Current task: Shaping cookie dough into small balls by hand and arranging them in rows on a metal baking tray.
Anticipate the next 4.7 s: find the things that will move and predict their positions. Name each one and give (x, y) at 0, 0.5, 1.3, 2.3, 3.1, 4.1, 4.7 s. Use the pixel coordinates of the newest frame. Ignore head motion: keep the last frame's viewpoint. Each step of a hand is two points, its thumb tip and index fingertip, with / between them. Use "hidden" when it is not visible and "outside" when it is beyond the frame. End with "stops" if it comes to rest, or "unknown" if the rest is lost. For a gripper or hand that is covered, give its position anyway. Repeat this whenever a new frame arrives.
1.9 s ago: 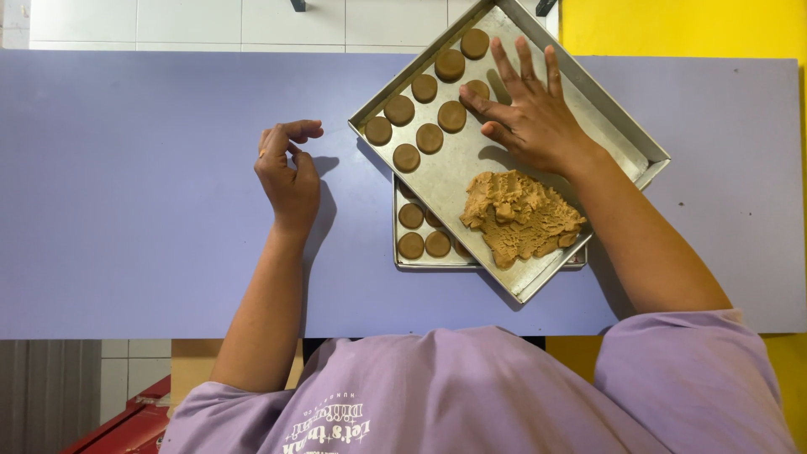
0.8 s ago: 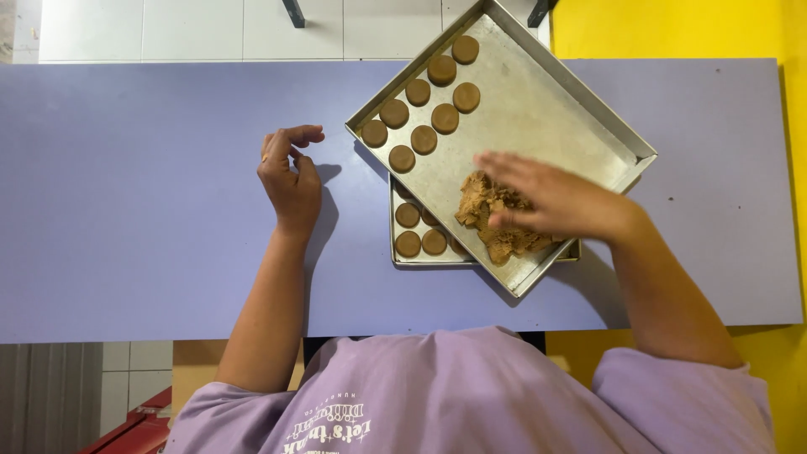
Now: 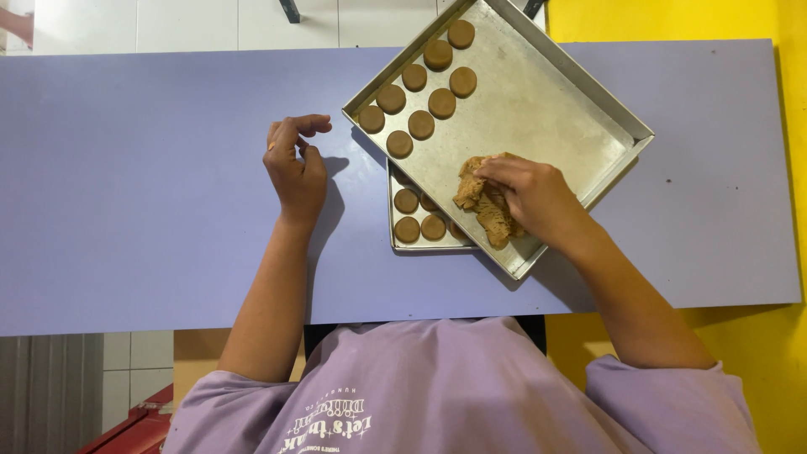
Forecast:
small ball of cookie dough: hidden hidden (522, 164) (584, 121) (578, 117) (576, 112) (560, 113)
right hand: (498, 182)/(476, 176) (470, 198)/(461, 188) (534, 155)/(515, 143) (603, 96)/(578, 90) (610, 85)/(581, 77) (606, 91)/(570, 74) (626, 98)/(600, 153)

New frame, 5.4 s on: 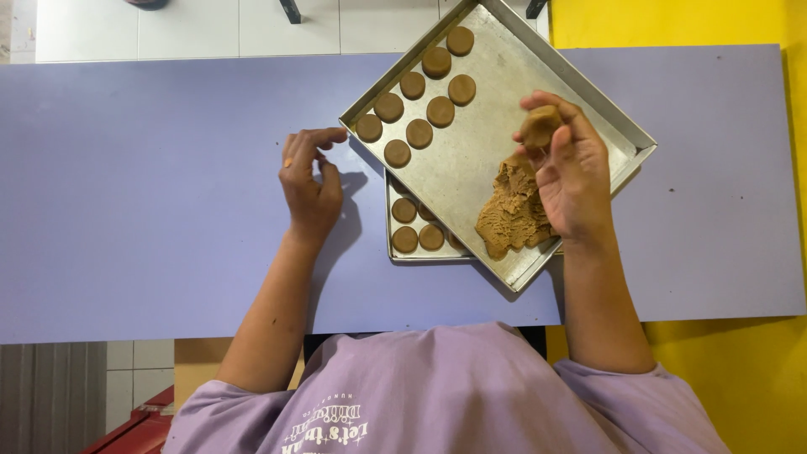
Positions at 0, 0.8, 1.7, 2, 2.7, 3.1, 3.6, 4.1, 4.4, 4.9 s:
small ball of cookie dough: (540, 126) (481, 189) (573, 175) (559, 185) (512, 191) (560, 167) (557, 167) (486, 167) (485, 178) hidden
left hand: (320, 164)/(346, 136) (484, 189)/(489, 173) (518, 216)/(529, 195) (516, 209)/(524, 198) (507, 193)/(503, 183) (509, 195)/(511, 183) (497, 184)/(516, 170) (445, 160)/(480, 128) (446, 163)/(500, 148) (411, 158)/(474, 139)
right hand: (560, 124)/(537, 98) (483, 188)/(477, 180) (585, 168)/(573, 161) (554, 174)/(557, 171) (515, 182)/(509, 175) (595, 156)/(564, 144) (582, 156)/(553, 143) (488, 171)/(484, 153) (495, 160)/(487, 87) (448, 193)/(437, 122)

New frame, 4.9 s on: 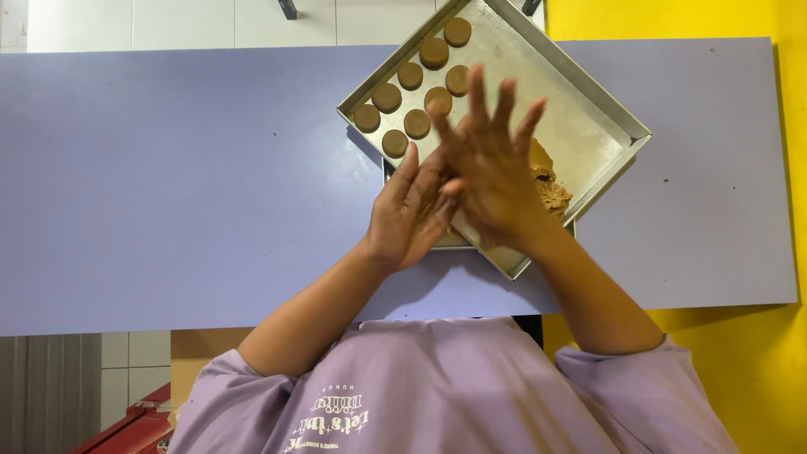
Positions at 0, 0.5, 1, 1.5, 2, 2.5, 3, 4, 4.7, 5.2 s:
left hand: (413, 144)/(474, 127) (425, 155)/(482, 142) (449, 181)/(495, 170) (430, 170)/(477, 148) (416, 150)/(480, 136) (436, 183)/(469, 184) (435, 180)/(481, 164) (431, 180)/(452, 164) (389, 184)/(404, 162) (341, 165)/(357, 156)
right hand: (450, 179)/(439, 107) (449, 217)/(433, 123) (469, 182)/(481, 64) (479, 168)/(484, 56) (435, 239)/(418, 145) (418, 202)/(405, 158) (467, 191)/(473, 72) (441, 199)/(428, 166) (496, 61)/(482, 28) (478, 89)/(464, 55)

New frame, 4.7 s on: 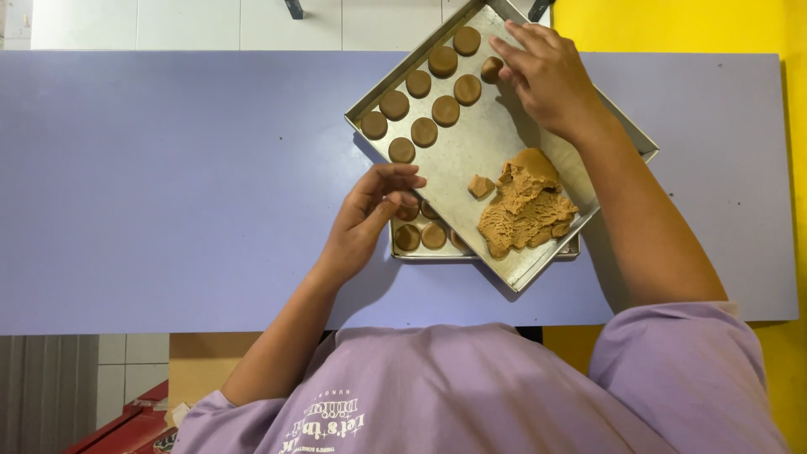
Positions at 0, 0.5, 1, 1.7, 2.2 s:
left hand: (398, 194)/(413, 173) (349, 175)/(366, 165) (350, 176)/(368, 169) stops
right hand: (505, 72)/(493, 39) (487, 100)/(474, 65) (498, 86)/(491, 51) (491, 107)/(483, 64) (492, 92)/(487, 40)

